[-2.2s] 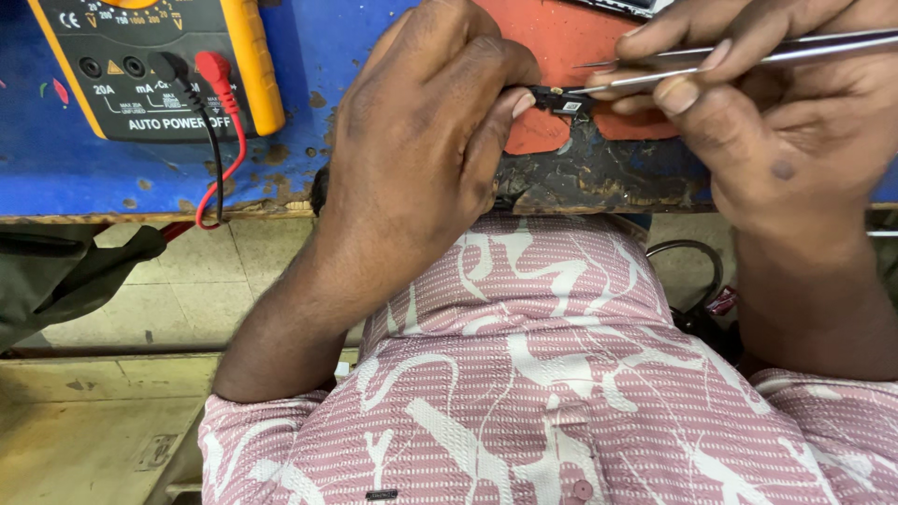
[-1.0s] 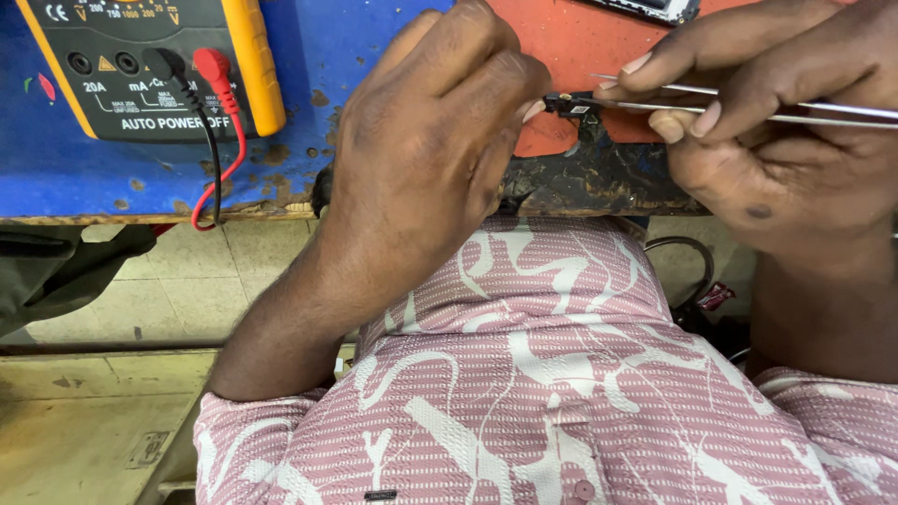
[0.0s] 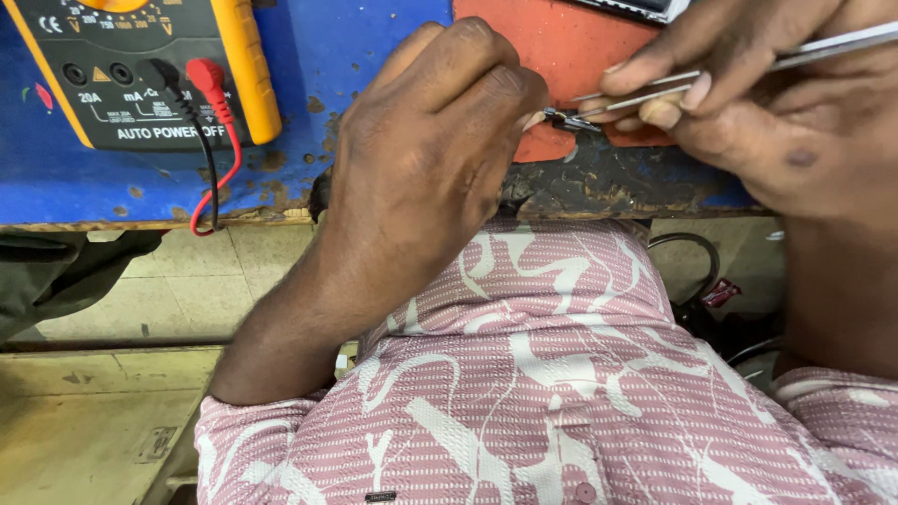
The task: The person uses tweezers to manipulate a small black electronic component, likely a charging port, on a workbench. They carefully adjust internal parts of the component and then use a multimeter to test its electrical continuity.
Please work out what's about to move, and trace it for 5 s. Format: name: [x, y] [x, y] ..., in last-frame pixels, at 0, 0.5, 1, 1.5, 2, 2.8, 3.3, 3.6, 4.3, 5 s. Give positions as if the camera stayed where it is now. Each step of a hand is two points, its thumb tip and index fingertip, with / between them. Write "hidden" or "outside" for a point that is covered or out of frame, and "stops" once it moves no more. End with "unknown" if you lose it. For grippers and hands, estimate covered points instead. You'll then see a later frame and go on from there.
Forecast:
metal tweezers: [751, 67] [710, 44] [742, 87] [709, 49] [672, 31] [763, 123] [692, 206] [733, 220] [710, 196] [557, 174]
narrow black plastic phone component: [558, 118] [557, 127] [552, 127] [554, 126] [561, 124] [534, 91] [540, 81] [545, 76] [545, 73] [547, 64]
left hand: [520, 123]/[530, 106] [517, 128]/[526, 113] [517, 129]/[526, 113] [520, 128]/[530, 113] [517, 120]/[527, 104] [547, 152]/[531, 68] [533, 156]/[520, 115] [527, 157]/[526, 113] [532, 148]/[534, 104] [536, 144]/[528, 100]
right hand: [666, 101]/[676, 109] [662, 78]/[664, 71] [638, 136]/[656, 133] [665, 86]/[671, 87] [664, 43]/[646, 51] [643, 105]/[692, 87] [588, 167]/[636, 145] [625, 169]/[671, 147] [597, 143]/[670, 125] [544, 200]/[546, 181]

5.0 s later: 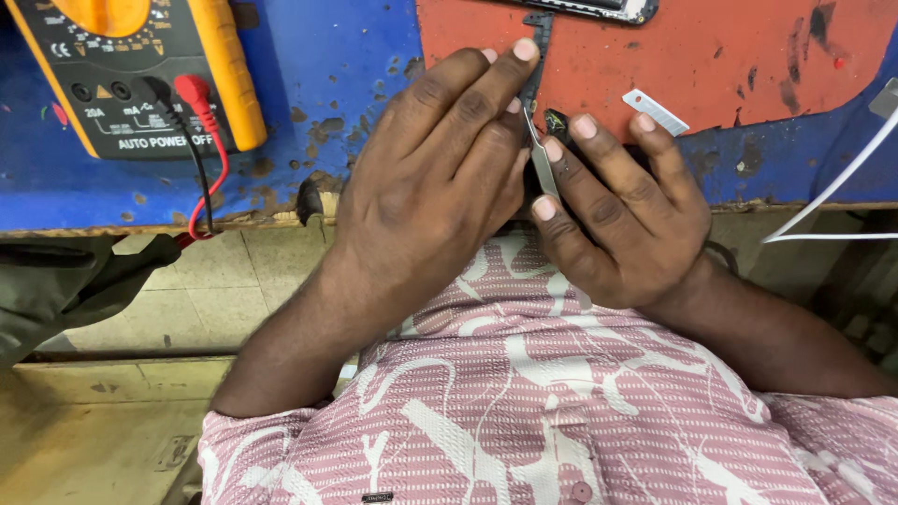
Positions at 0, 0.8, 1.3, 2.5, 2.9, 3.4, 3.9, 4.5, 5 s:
metal tweezers: [547, 182] [543, 183] [533, 180] [725, 179] [691, 179] [691, 192] [725, 150] [732, 136] [614, 223]
left hand: [523, 154]/[514, 113] [519, 150]/[511, 100] [515, 158]/[509, 101] [508, 140]/[517, 83] [515, 147]/[513, 75] [520, 144]/[520, 62] [516, 133]/[514, 80] [508, 133]/[512, 85] [515, 141]/[512, 82]
right hand: [536, 207]/[535, 189] [536, 230]/[541, 186] [531, 218]/[533, 183] [653, 156]/[712, 127] [601, 149]/[675, 119] [600, 148]/[672, 127] [631, 134]/[692, 100] [631, 121]/[685, 95] [574, 202]/[595, 185]

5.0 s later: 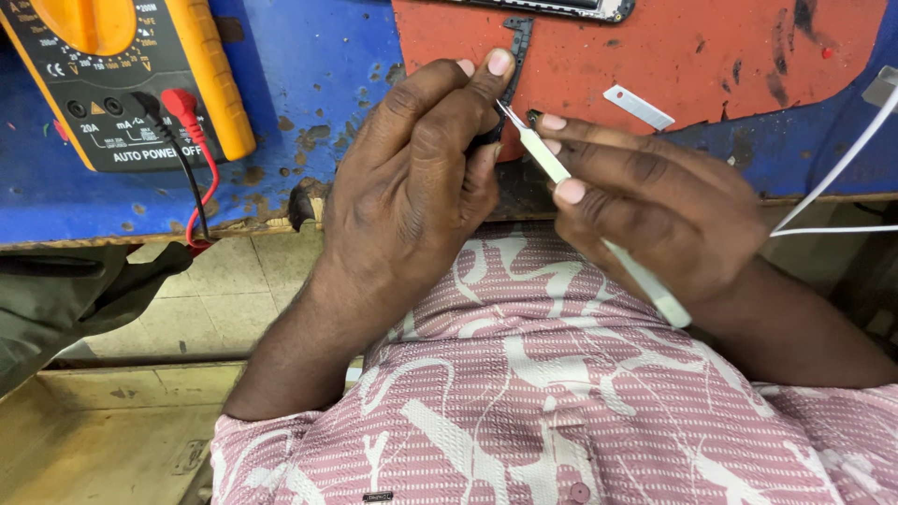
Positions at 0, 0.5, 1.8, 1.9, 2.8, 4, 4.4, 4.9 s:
metal tweezers: [592, 217] [671, 169] [729, 141] [734, 139] [643, 249] hidden [597, 301] [573, 291]
narrow black plastic phone component: [508, 81] [507, 77] [498, 83] [487, 80] [505, 163] [531, 172] [534, 148] [542, 134]
left hand: [492, 141]/[480, 83] [482, 132]/[474, 82] [459, 124]/[454, 83] [444, 125]/[444, 79] [503, 204]/[487, 130] [533, 179]/[518, 111] [496, 202]/[491, 137] [503, 207]/[515, 156]
right hand: [555, 199]/[568, 180] [599, 158]/[645, 121] [629, 146]/[681, 96] [648, 143]/[694, 97] [527, 167]/[542, 146] [555, 171]/[566, 149] [534, 199]/[556, 178] [524, 186]/[536, 184]

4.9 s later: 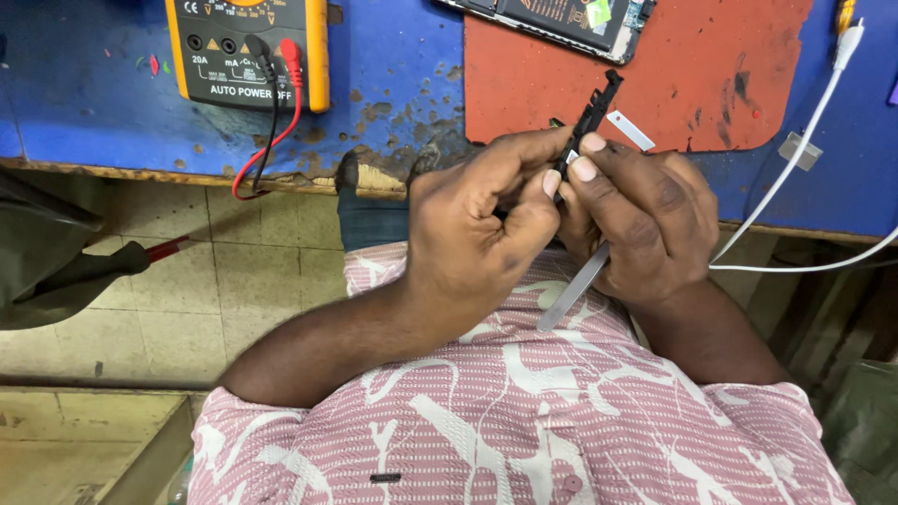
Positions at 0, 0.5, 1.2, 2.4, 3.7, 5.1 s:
metal tweezers: [596, 260] [605, 262] [597, 275] [735, 154] [706, 219] [644, 198]
narrow black plastic phone component: [584, 129] [588, 131] [586, 141] [571, 152] [538, 153] [535, 124]
left hand: [543, 187]/[558, 146] [555, 181]/[567, 142] [554, 184]/[558, 147] [578, 164]/[589, 114] [547, 171]/[546, 127] [555, 179]/[514, 56]
right hand: [558, 175]/[579, 165] [561, 178]/[589, 171] [551, 193]/[585, 181] [648, 143]/[630, 142] [575, 195]/[605, 150] [577, 163]/[590, 162]

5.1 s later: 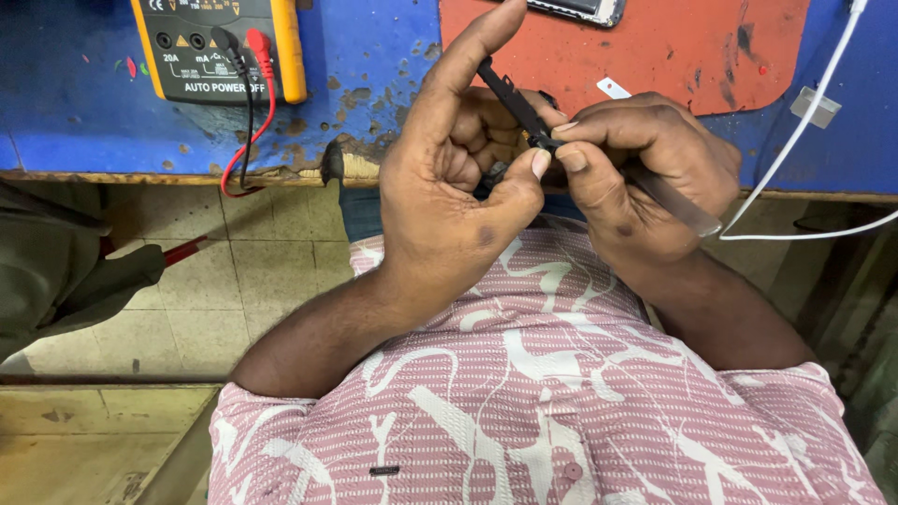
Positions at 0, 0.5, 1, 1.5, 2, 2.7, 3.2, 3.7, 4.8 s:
metal tweezers: [638, 177] [641, 175] [646, 156] [646, 159] [676, 173] [668, 217] [636, 250] [607, 249] [598, 240]
narrow black plastic phone component: [516, 105] [517, 105] [527, 94] [526, 97] [512, 108] [477, 94] [489, 106] [500, 122] [515, 112]
left hand: [543, 162]/[488, 33] [542, 155]/[491, 9] [549, 145]/[502, 16] [546, 154]/[504, 7] [527, 151]/[502, 39] [499, 136]/[455, 29] [503, 151]/[468, 42] [512, 168]/[488, 66] [524, 158]/[493, 39]
right hand: [565, 144]/[580, 142] [572, 139]/[582, 133] [591, 113]/[596, 122] [586, 123]/[587, 121] [662, 161]/[599, 134] [596, 192]/[639, 189] [556, 224]/[597, 210] [546, 238]/[569, 232] [571, 233]/[566, 225]

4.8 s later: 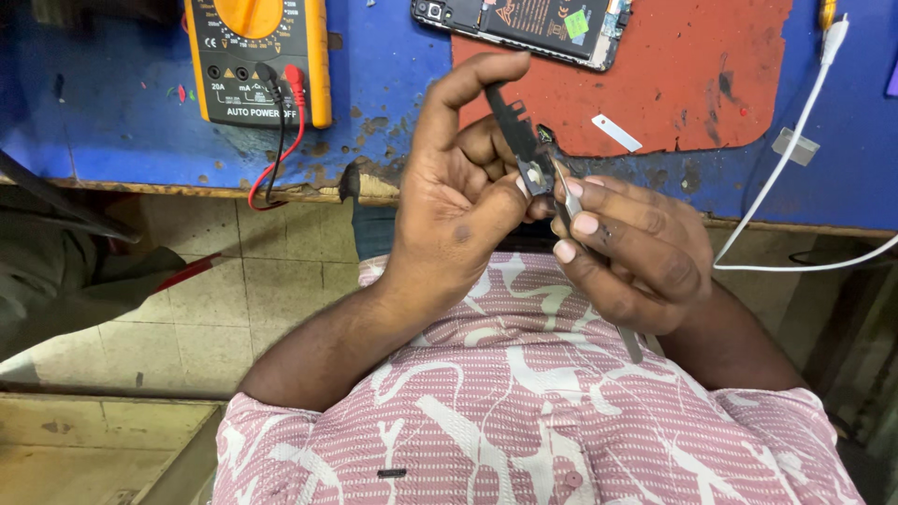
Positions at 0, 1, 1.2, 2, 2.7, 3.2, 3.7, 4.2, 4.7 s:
metal tweezers: [595, 255] [605, 253] [610, 256] [612, 265] [651, 283] [592, 283] [609, 301] [583, 284] [621, 260]
narrow black plastic phone component: [519, 137] [524, 154] [533, 157] [513, 144] [517, 137] [535, 164] [538, 171] [546, 178] [538, 155]
left hand: [526, 179]/[500, 74] [534, 185]/[513, 91] [538, 187]/[521, 91] [532, 174]/[487, 79] [540, 172]/[492, 74] [546, 195]/[524, 90] [550, 209]/[521, 93] [549, 207]/[539, 103] [543, 199]/[511, 88]
right hand: [570, 249]/[565, 241] [558, 229]/[568, 236] [554, 236]/[571, 241] [556, 270]/[563, 266] [568, 251]/[622, 253] [561, 266]/[550, 279] [562, 269]/[557, 283] [559, 255]/[541, 290] [561, 245]/[575, 256]

